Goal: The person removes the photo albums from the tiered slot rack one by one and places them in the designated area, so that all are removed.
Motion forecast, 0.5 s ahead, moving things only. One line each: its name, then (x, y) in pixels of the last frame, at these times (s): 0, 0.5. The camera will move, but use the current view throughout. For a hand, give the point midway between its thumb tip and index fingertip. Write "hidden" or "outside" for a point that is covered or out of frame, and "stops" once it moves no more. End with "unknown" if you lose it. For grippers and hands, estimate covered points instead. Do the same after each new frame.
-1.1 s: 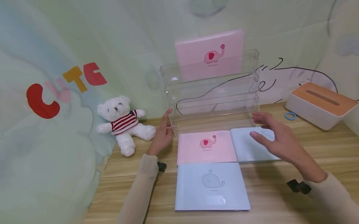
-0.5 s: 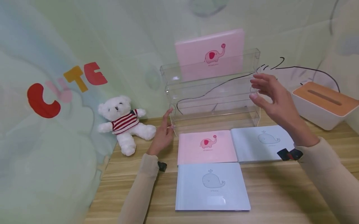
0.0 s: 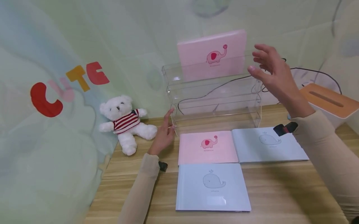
right hand: (244, 58) (240, 45)

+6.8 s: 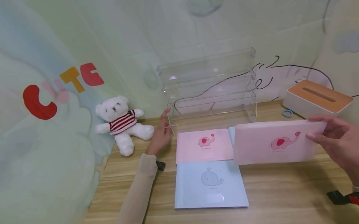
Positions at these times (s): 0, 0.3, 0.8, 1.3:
pink elephant photo album: (277, 143) (280, 152) (284, 162) (284, 171)
right hand: (297, 125) (299, 134) (300, 143) (290, 148)

